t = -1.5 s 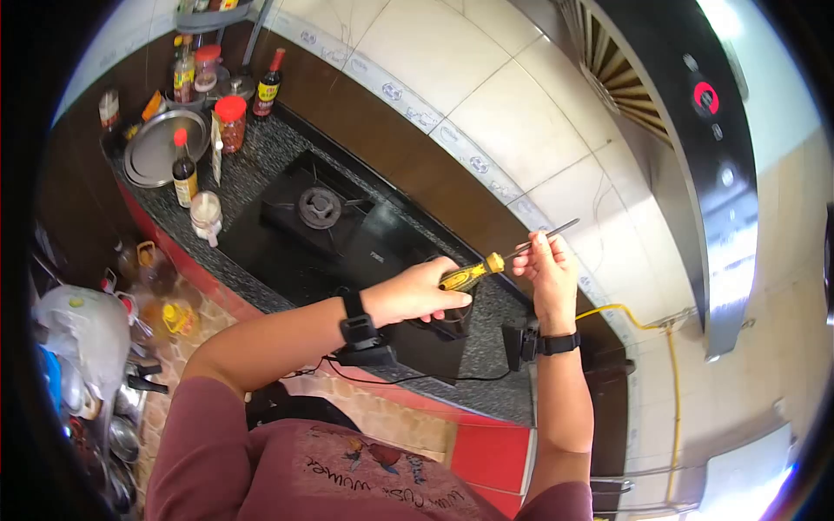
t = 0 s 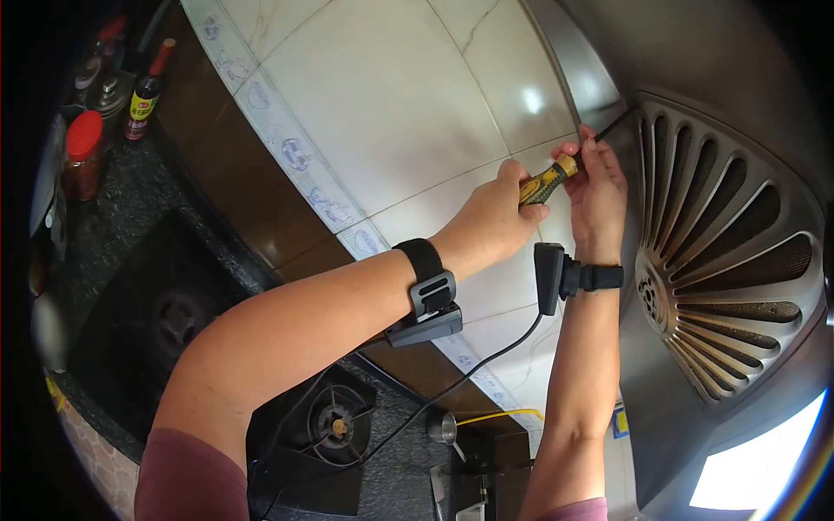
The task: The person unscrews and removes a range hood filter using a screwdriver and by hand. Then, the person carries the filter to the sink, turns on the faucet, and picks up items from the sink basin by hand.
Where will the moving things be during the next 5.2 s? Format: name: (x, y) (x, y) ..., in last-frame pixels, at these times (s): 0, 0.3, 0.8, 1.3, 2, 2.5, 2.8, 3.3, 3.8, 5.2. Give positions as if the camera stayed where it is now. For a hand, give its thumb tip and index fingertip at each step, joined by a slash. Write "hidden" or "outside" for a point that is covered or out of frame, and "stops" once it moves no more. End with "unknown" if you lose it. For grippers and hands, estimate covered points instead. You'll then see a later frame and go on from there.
yellow and black screwdriver: (564, 167) (565, 168) (564, 171) (563, 168) (564, 168) (563, 166) (461, 170) (352, 166) (323, 166) (275, 175)
left hand: (545, 204)/(521, 183) (545, 207)/(524, 185) (543, 206)/(524, 187) (542, 204)/(524, 184) (543, 205)/(526, 186) (539, 206)/(522, 185) (456, 224)/(443, 205) (339, 230)/(332, 207) (312, 234)/(302, 210) (262, 235)/(260, 217)
right hand: (591, 138)/(580, 126) (591, 138)/(580, 127) (588, 144)/(580, 132) (587, 143)/(580, 130) (587, 141)/(580, 129) (587, 141)/(580, 128) (622, 115)/(612, 106) (637, 106)/(627, 100) (638, 103)/(628, 97) (632, 107)/(624, 98)

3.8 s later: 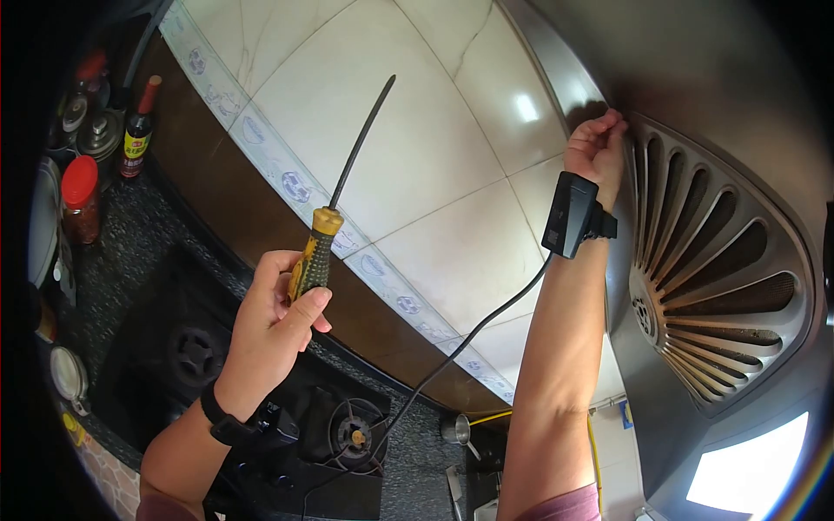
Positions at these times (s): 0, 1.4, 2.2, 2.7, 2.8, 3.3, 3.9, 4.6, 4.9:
yellow and black screwdriver: (327, 221) (282, 230) (258, 226) (256, 228) (256, 228) (260, 235) (257, 230) (249, 236) (248, 240)
left hand: (325, 289)/(312, 263) (278, 290)/(272, 270) (255, 287)/(249, 267) (253, 288)/(248, 269) (254, 287)/(251, 269) (256, 290)/(251, 274) (254, 285)/(250, 270) (245, 292)/(239, 275) (244, 294)/(239, 279)
right hand: (629, 120)/(619, 114) (623, 124)/(615, 114) (612, 123)/(620, 119) (602, 113)/(619, 115) (600, 115)/(618, 118) (618, 124)/(621, 118) (630, 126)/(620, 119) stops

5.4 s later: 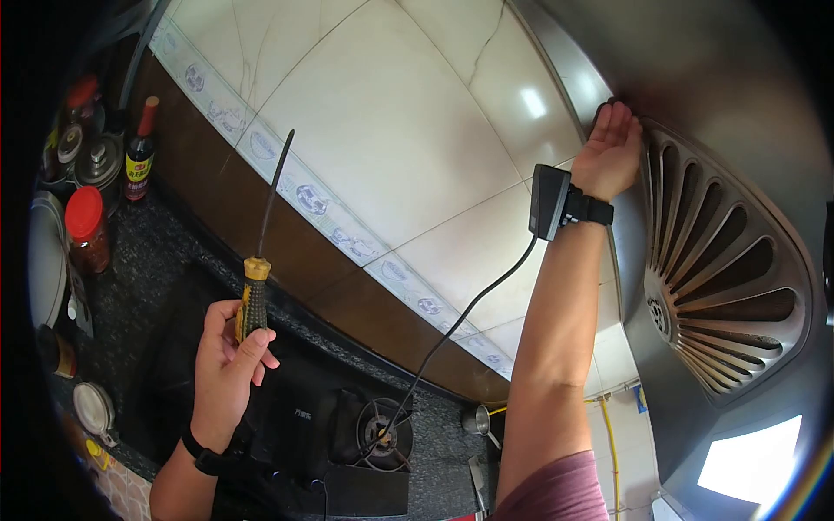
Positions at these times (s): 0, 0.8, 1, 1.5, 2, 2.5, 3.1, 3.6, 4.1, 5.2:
yellow and black screwdriver: (257, 268) (273, 276) (268, 276) (257, 285) (249, 296) (256, 331) (285, 391) (306, 402) (334, 410) (604, 317)
left hand: (261, 326)/(253, 307) (274, 334)/(261, 313) (270, 334)/(257, 314) (260, 343)/(249, 322) (252, 356)/(243, 334) (270, 390)/(253, 359) (314, 439)/(282, 408) (336, 444)/(309, 422) (363, 450)/(334, 425) (590, 344)/(579, 331)
right hand: (640, 123)/(630, 113) (639, 121)/(627, 110) (639, 123)/(628, 113) (635, 120)/(625, 107) (632, 135)/(624, 123) (643, 280)/(636, 277) (654, 273)/(648, 270) (653, 269)/(648, 266) (643, 272)/(637, 266) (639, 285)/(636, 271)

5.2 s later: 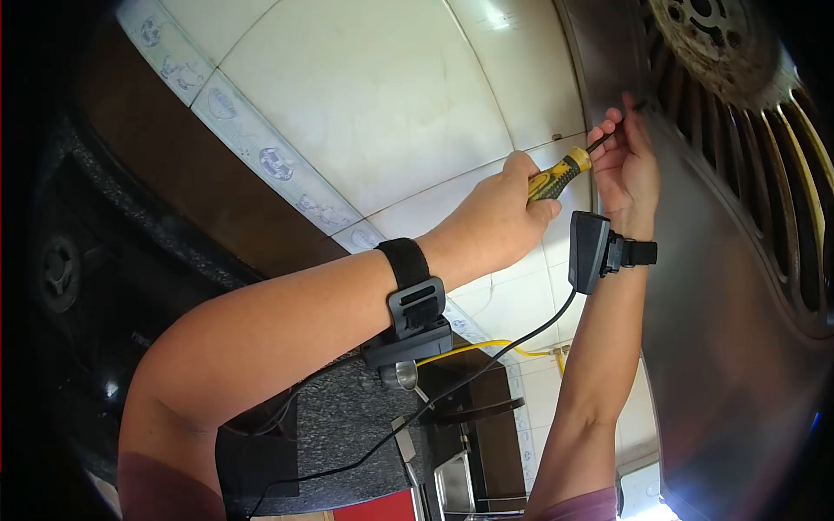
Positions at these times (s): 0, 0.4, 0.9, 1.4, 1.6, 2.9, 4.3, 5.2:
yellow and black screwdriver: (577, 160) (582, 165) (576, 161) (573, 129) (576, 140) (577, 146) (567, 150) (566, 150)
left hand: (555, 201)/(530, 180) (558, 208)/(533, 186) (551, 205)/(530, 175) (526, 167)/(520, 128) (532, 178)/(521, 141) (535, 159)/(530, 158) (525, 167)/(522, 161) unknown
right hand: (633, 113)/(624, 95) (639, 122)/(631, 102) (636, 118)/(629, 100) (638, 111)/(631, 96) (639, 112)/(630, 99) (609, 130)/(596, 111) stops

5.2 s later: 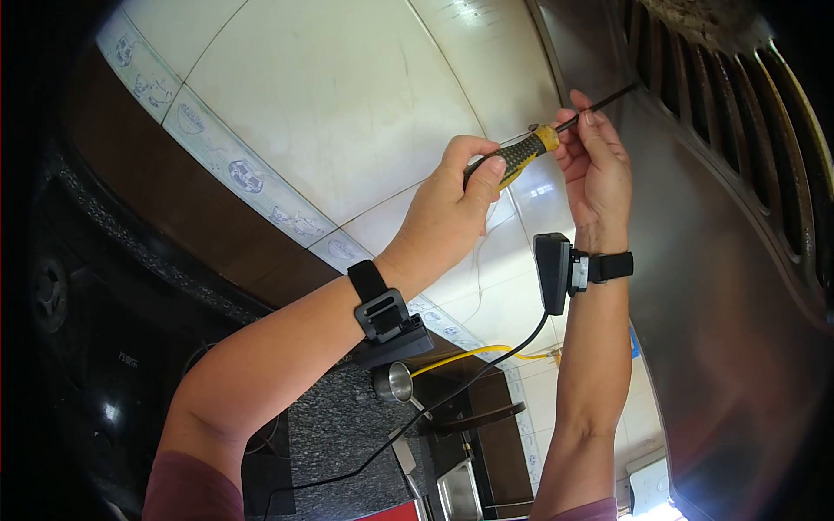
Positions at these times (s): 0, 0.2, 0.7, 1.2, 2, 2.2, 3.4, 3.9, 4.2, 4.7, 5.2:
yellow and black screwdriver: (546, 138) (548, 140) (547, 138) (548, 140) (549, 141) (548, 142) (542, 124) (549, 134) (551, 139) (556, 126) (564, 150)
right hand: (588, 111)/(573, 97) (589, 112)/(575, 99) (590, 110)/(574, 96) (590, 111)/(573, 99) (619, 98)/(619, 83) (618, 97)/(619, 82) (618, 91)/(616, 79) (597, 105)/(578, 89) (599, 107)/(582, 90) (602, 100)/(587, 82) (610, 107)/(593, 100)

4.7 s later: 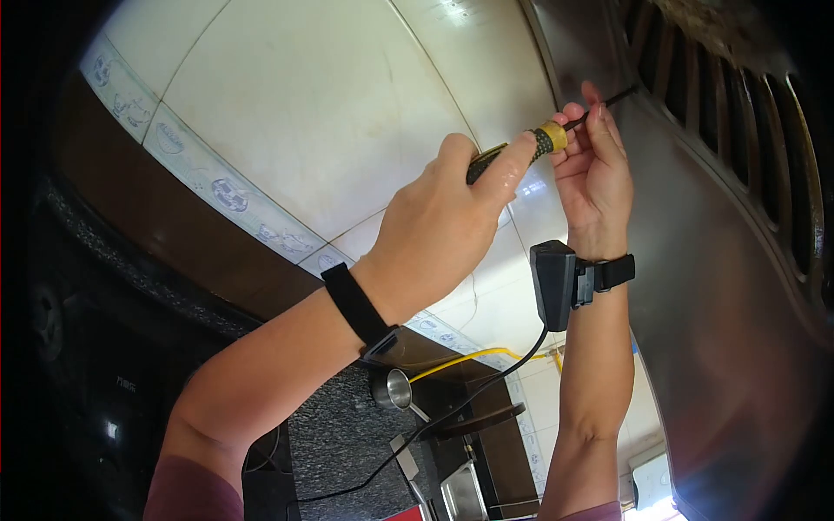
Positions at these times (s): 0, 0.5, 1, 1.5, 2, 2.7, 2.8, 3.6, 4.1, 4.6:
yellow and black screwdriver: (553, 135) (563, 166) (324, 218) (151, 282) (68, 320) hidden hidden hidden hidden hidden
left hand: (507, 206)/(514, 142) (537, 195)/(547, 195) (274, 279)/(299, 243) (110, 336)/(138, 300) (76, 371)/(96, 338) unknown
right hand: (601, 106)/(584, 86) (610, 114)/(591, 106) (633, 92)/(624, 85) (629, 92)/(624, 86) (631, 88)/(619, 80) outside unknown

